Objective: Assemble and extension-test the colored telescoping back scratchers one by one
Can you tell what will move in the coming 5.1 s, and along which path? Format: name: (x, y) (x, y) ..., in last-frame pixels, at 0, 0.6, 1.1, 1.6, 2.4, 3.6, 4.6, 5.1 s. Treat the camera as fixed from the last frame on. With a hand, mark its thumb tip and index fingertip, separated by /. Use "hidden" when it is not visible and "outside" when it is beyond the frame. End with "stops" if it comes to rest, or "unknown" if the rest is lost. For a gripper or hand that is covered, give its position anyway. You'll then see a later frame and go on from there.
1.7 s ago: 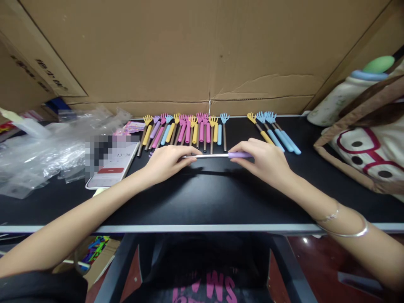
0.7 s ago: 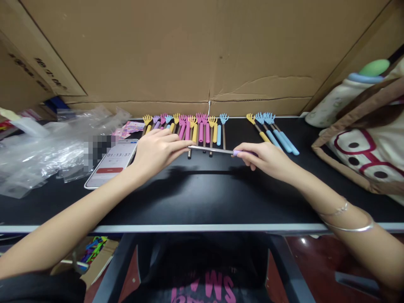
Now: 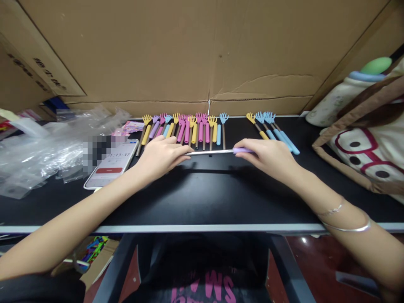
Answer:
left hand: (190, 155)/(187, 153) (188, 153)/(188, 150) (189, 154)/(179, 154) (189, 160)/(184, 166) (181, 149)/(182, 143) (184, 150)/(187, 146) (183, 149)/(185, 144) (183, 150)/(183, 145)
right hand: (236, 152)/(235, 151) (234, 151)/(236, 153) (236, 149)/(237, 154) (233, 152)/(234, 154) (243, 146)/(245, 148) (242, 145)/(241, 151) (243, 139)/(245, 140) (245, 139)/(245, 143)

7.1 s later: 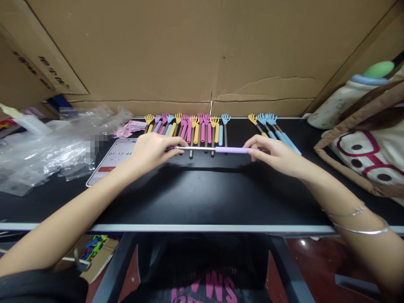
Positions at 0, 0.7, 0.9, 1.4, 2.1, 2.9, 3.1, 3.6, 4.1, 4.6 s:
purple telescoping back scratcher: (212, 149) (214, 151) (214, 148) (215, 147) (213, 150) (213, 149) (213, 153) (215, 152) (216, 155) (216, 158)
left hand: (182, 149)/(182, 146) (187, 150)/(188, 148) (185, 149)/(186, 146) (185, 149)/(187, 144) (186, 150)/(188, 146) (184, 149)/(186, 145) (186, 151)/(188, 148) (188, 152)/(189, 149) (190, 156)/(191, 151) (188, 157)/(188, 154)
right hand: (246, 151)/(245, 152) (245, 147)/(244, 153) (249, 149)/(249, 150) (252, 145)/(251, 146) (243, 141)/(242, 148) (246, 142)/(244, 143) (244, 147)/(241, 148) (248, 153)/(244, 148) (249, 150)/(249, 156) (248, 160)/(250, 164)

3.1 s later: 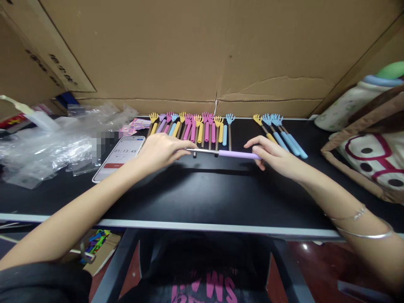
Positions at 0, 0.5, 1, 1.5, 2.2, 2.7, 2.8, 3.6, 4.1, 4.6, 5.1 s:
right hand: (249, 148)/(246, 148) (253, 154)/(249, 149) (254, 150)/(253, 156) (253, 161)/(255, 165) (250, 147)/(250, 154) (248, 141)/(248, 149) (248, 146)/(247, 150) (245, 154)/(248, 158) (248, 153)/(247, 154) (247, 154)/(247, 153) (247, 148)/(246, 149)

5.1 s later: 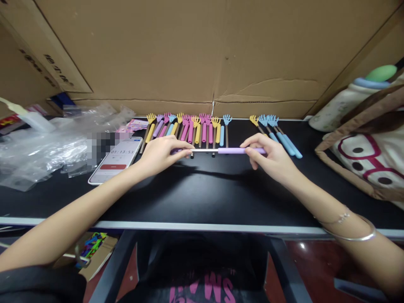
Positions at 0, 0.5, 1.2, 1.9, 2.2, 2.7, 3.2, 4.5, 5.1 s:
right hand: (243, 149)/(242, 149) (241, 149)/(242, 146) (248, 142)/(248, 145) (245, 152)/(244, 151) (243, 151)/(245, 154) (245, 153)/(247, 162) (253, 146)/(254, 151) (245, 154)/(243, 158) (247, 149)/(241, 157)

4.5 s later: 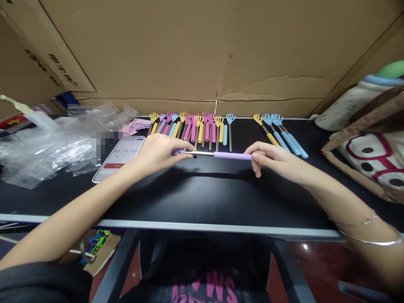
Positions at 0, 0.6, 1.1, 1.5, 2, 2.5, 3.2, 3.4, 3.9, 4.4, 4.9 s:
purple telescoping back scratcher: (217, 155) (219, 155) (216, 155) (217, 158) (220, 155) (219, 153) (217, 157) (220, 156) (219, 148) (220, 146) (218, 149)
left hand: (192, 153)/(193, 150) (195, 155)/(197, 152) (194, 154)/(195, 151) (197, 156)/(197, 155) (195, 155)/(195, 152) (194, 152)/(193, 151) (198, 153)/(194, 153) (199, 154)/(197, 154) (196, 147)/(197, 144) (195, 138)/(194, 144) (197, 149)/(194, 149)
right hand: (249, 154)/(247, 158) (252, 149)/(246, 156) (248, 154)/(245, 157) (247, 153)/(242, 163) (251, 152)/(248, 156) (248, 156)/(247, 157) (243, 156)/(249, 165) (244, 151)/(247, 162) (255, 146)/(254, 148) (249, 145)/(248, 145) (246, 152)/(240, 158)

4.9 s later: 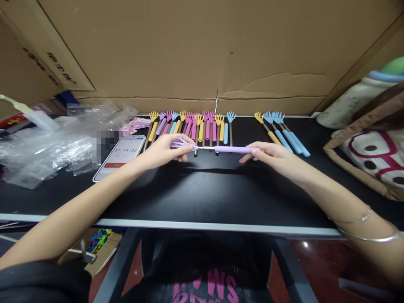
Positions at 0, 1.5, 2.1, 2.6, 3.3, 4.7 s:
purple telescoping back scratcher: (218, 148) (219, 151) (222, 149) (225, 148) (222, 159) (222, 165)
left hand: (198, 148)/(194, 148) (198, 150)/(196, 150) (198, 153)/(197, 149) (189, 156)/(194, 143) (192, 163)/(195, 155) (191, 167)/(194, 159)
right hand: (247, 151)/(241, 157) (247, 149)/(244, 162) (247, 153)/(248, 152) (253, 151)/(255, 146) (250, 161)/(251, 161) (250, 169)/(249, 166)

